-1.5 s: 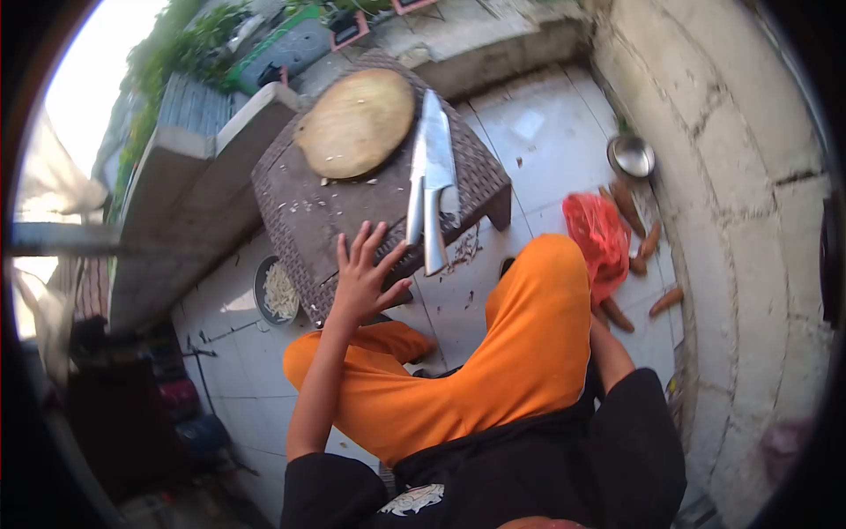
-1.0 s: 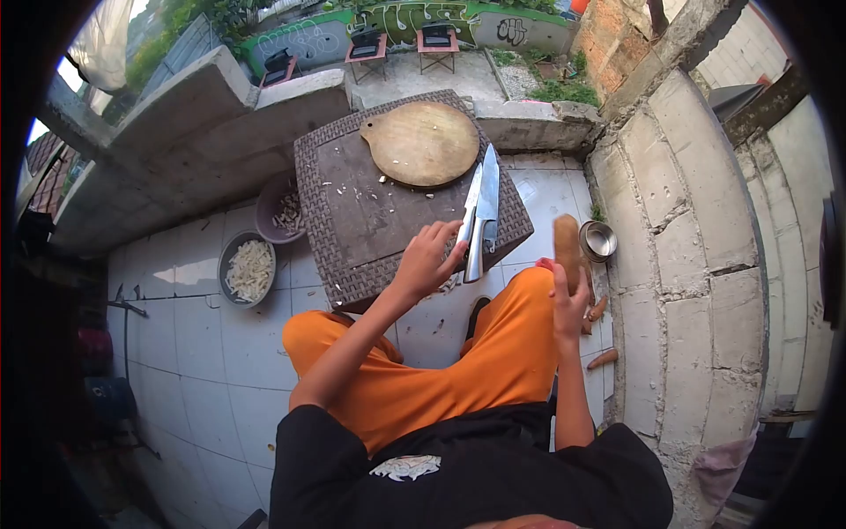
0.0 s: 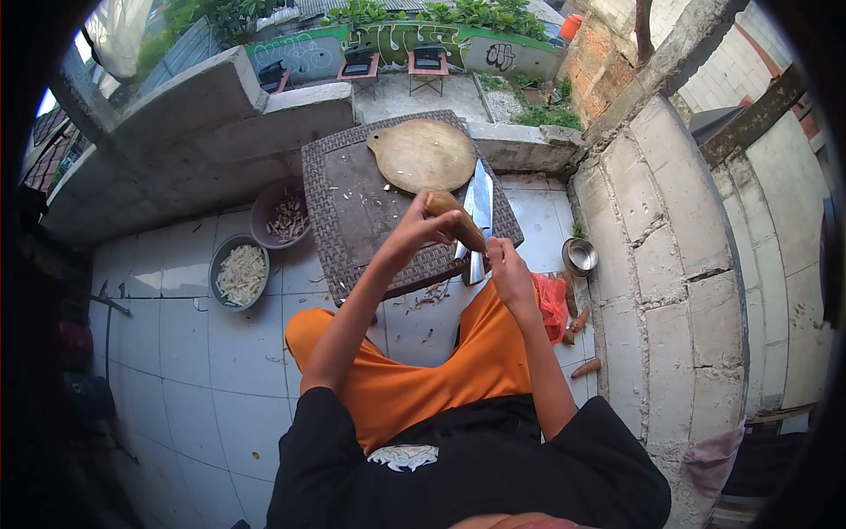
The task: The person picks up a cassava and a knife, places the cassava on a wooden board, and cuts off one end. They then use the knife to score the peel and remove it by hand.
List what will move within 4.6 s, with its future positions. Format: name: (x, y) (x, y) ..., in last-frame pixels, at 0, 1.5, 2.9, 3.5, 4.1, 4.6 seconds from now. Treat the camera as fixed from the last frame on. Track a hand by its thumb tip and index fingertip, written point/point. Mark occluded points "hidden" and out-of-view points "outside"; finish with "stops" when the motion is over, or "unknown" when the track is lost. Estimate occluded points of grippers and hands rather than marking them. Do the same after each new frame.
brown cassava root: (456, 221) (241, 177) (301, 199) (375, 216) (375, 213) (382, 213)
large steel chef's knife: (480, 212) (419, 96) (422, 122) (422, 206) (421, 212) (407, 198)
round wooden cutting board: (424, 156) (428, 159) (392, 200) stops
left hand: (459, 214)/(450, 199) (245, 192)/(251, 187) (321, 202)/(302, 192) (384, 224)/(374, 203) (384, 224)/(377, 204) (383, 227)/(382, 206)
right hand: (486, 249)/(491, 253) (414, 127)/(429, 122) (399, 171)/(404, 173) (442, 249)/(443, 234) (441, 250)/(443, 236) (420, 236)/(426, 220)

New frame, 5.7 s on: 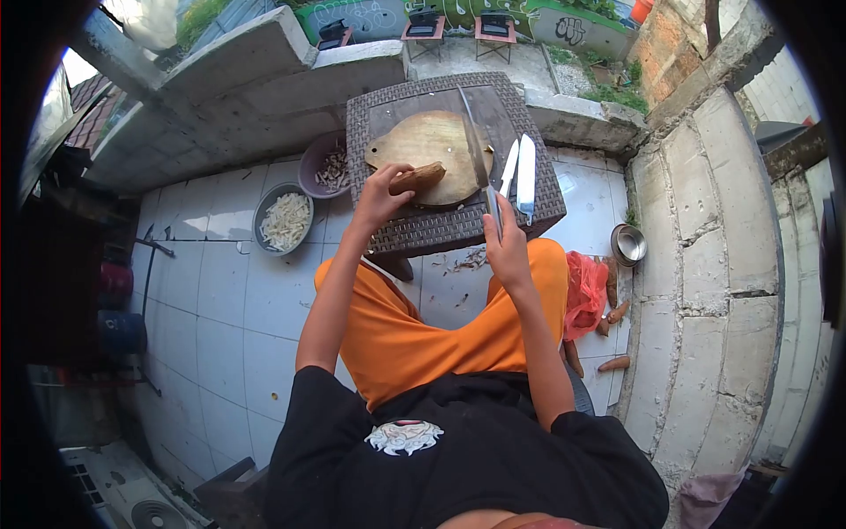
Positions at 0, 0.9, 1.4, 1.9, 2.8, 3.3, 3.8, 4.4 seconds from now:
brown cassava root: (412, 180) (406, 166) (407, 166) (402, 166) (402, 166) (391, 169) (378, 171) (342, 169)
large steel chef's knife: (478, 156) (445, 168) (440, 158) (440, 157) (425, 159) (465, 146) (474, 125) (470, 110)
left hand: (416, 192)/(414, 167) (424, 177)/(422, 155) (424, 174)/(420, 153) (443, 105)/(437, 84) (422, 101)/(419, 93) (407, 179)/(386, 153) (388, 178)/(369, 165) (350, 167)/(339, 166)
right hand: (489, 215)/(496, 194) (460, 211)/(467, 193) (447, 202)/(456, 184) (448, 200)/(458, 182) (437, 199)/(446, 175) (472, 201)/(481, 180) (481, 160)/(489, 142) (495, 129)/(488, 120)

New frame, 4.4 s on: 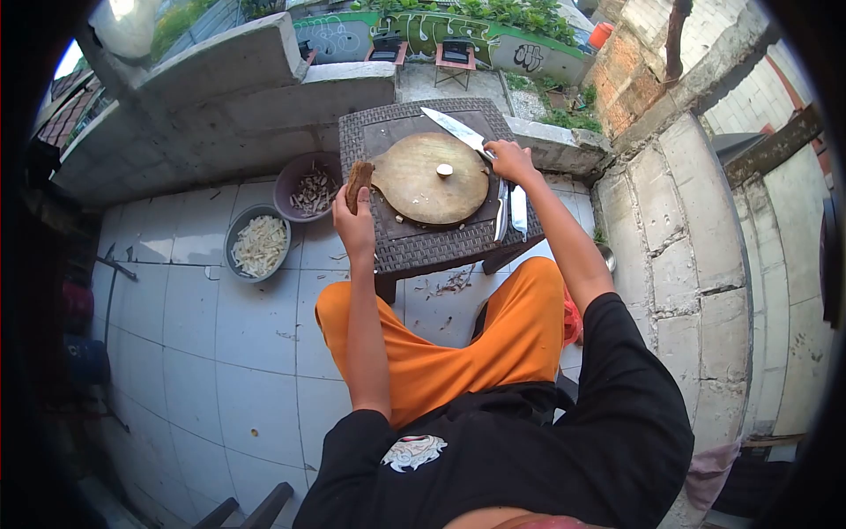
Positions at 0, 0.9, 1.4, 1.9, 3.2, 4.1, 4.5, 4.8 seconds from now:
brown cassava root: (358, 186) (321, 194) (366, 194) (485, 244) (427, 244) (424, 231) stops
small narrow steel knife: (502, 209) (502, 209) (502, 209) (504, 195) (480, 271) (476, 268) stops
left hand: (363, 186)/(347, 184) (326, 191)/(337, 188) (353, 191)/(372, 190) (472, 230)/(498, 225) (415, 239)/(439, 203) (432, 240)/(425, 194) stops
right hand: (494, 155)/(486, 146) (384, 153)/(387, 146) (395, 183)/(394, 177) (493, 212)/(514, 208) (501, 312)/(493, 273) stops

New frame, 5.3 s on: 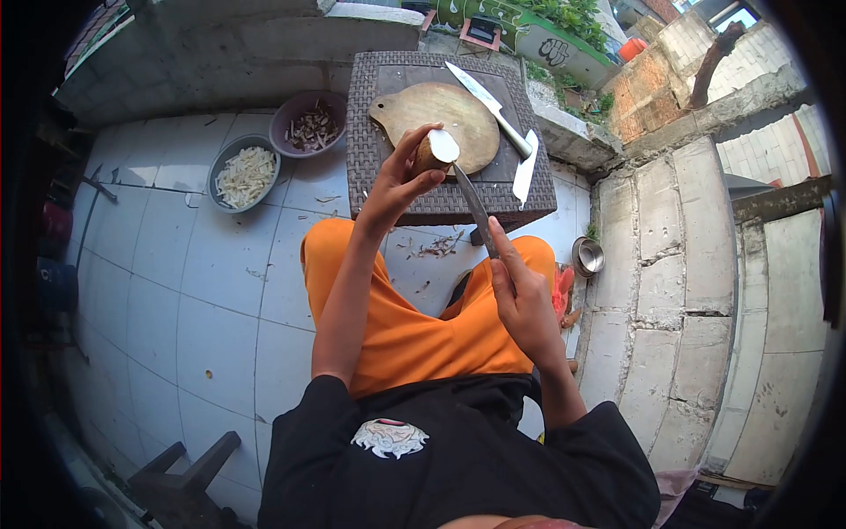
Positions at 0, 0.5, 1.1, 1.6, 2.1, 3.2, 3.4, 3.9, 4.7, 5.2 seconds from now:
brown cassava root: (432, 157) (425, 162) (413, 171) (431, 170) (487, 164) (437, 142) (430, 151) (408, 152) (371, 150) (373, 150)
large steel chef's knife: (489, 103) (489, 103) (489, 103) (489, 103) (489, 103) (489, 103) (489, 105) (491, 94) (389, 140) (390, 138)
small narrow steel knife: (480, 216) (472, 214) (451, 207) (465, 217) (516, 232) (469, 146) (475, 156) stops
left hand: (444, 177)/(440, 128) (436, 173)/(433, 128) (408, 153)/(423, 133) (427, 147)/(439, 130) (491, 130)/(492, 111) (415, 92)/(454, 105) (409, 103)/(446, 117) (382, 107)/(424, 116) (343, 117)/(381, 119) (342, 118)/(384, 119)
right hand: (494, 267)/(495, 219) (485, 264)/(486, 217) (466, 259)/(465, 212) (470, 271)/(476, 223) (498, 289)/(519, 240) (474, 163)/(475, 148) (502, 130)/(507, 121) (506, 121)/(514, 115) (422, 216)/(424, 212) (420, 217)/(424, 213)

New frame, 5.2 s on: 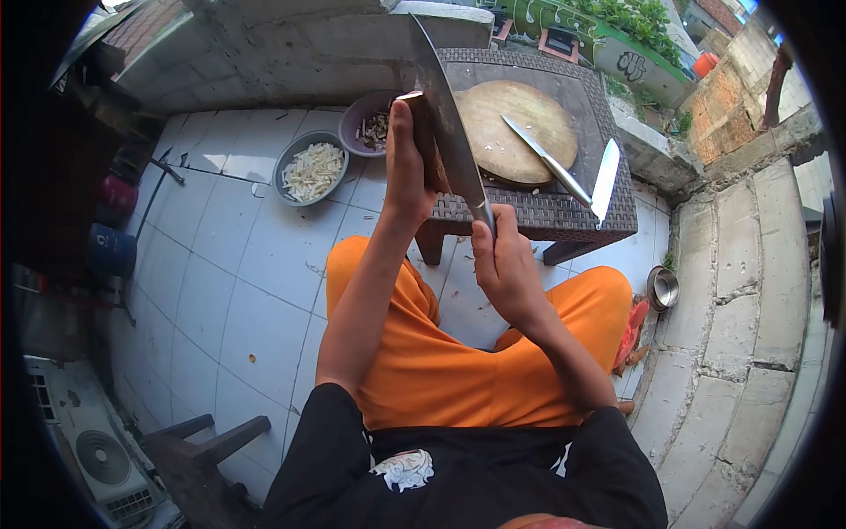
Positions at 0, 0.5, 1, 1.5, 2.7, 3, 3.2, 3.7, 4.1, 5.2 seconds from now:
brown cassava root: (424, 143) (440, 151) (444, 155) (440, 155) (456, 162) (440, 157) (439, 157) (433, 154) (422, 156) (458, 170)
large steel chef's knife: (452, 135) (452, 132) (467, 139) (449, 142) (479, 141) (465, 154) (462, 160) (453, 165) (454, 165) (481, 146)
left hand: (386, 103)/(438, 108) (408, 110)/(447, 116) (416, 114)/(449, 113) (409, 116)/(431, 115) (432, 118)/(463, 122) (413, 112)/(445, 116) (409, 112)/(440, 120) (401, 113)/(436, 125) (395, 115)/(433, 116) (433, 125)/(476, 129)
right hand: (476, 225)/(482, 221) (469, 218)/(488, 218) (487, 211)/(485, 218) (470, 219)/(489, 219) (493, 205)/(489, 213) (475, 228)/(490, 229) (469, 235)/(485, 234) (455, 237)/(474, 233) (460, 231)/(465, 237) (491, 201)/(481, 212)

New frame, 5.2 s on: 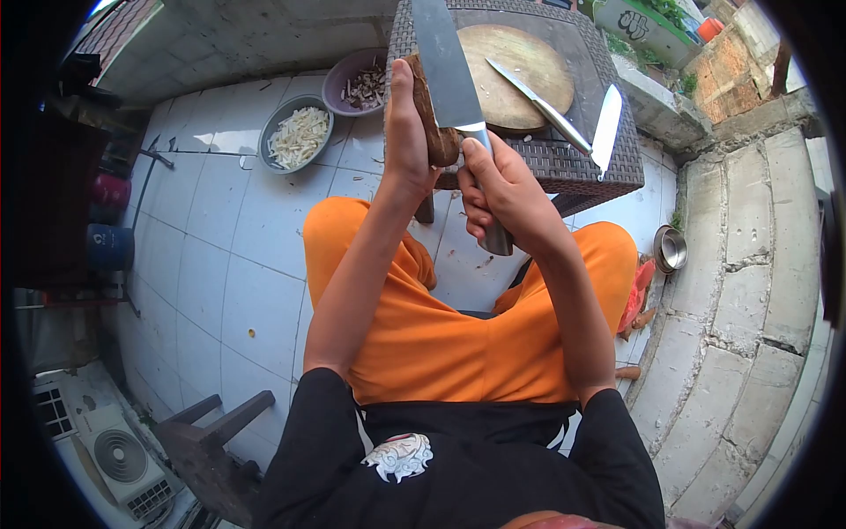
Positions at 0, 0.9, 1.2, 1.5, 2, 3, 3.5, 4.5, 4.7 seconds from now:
brown cassava root: (427, 112) (426, 113) (486, 134) (560, 129) (585, 137) (560, 138) (551, 137) (550, 149) (550, 149)
large steel chef's knife: (455, 86) (552, 71) (558, 83) stops
left hand: (392, 64)/(446, 66) (387, 60)/(442, 57) (451, 71)/(497, 74) (542, 138)/(524, 104) (576, 170)/(564, 130) (540, 173)/(538, 151) (532, 174)/(525, 155) (528, 176)/(524, 162) (527, 175)/(519, 167)
right hand: (466, 145)/(456, 159) (561, 99)/(576, 94) (524, 122)/(479, 141) (583, 118)/(531, 128) (609, 126)/(563, 126) (567, 131)/(549, 134) (551, 138)/(542, 136) (552, 136)/(536, 148) (548, 137)/(537, 149)

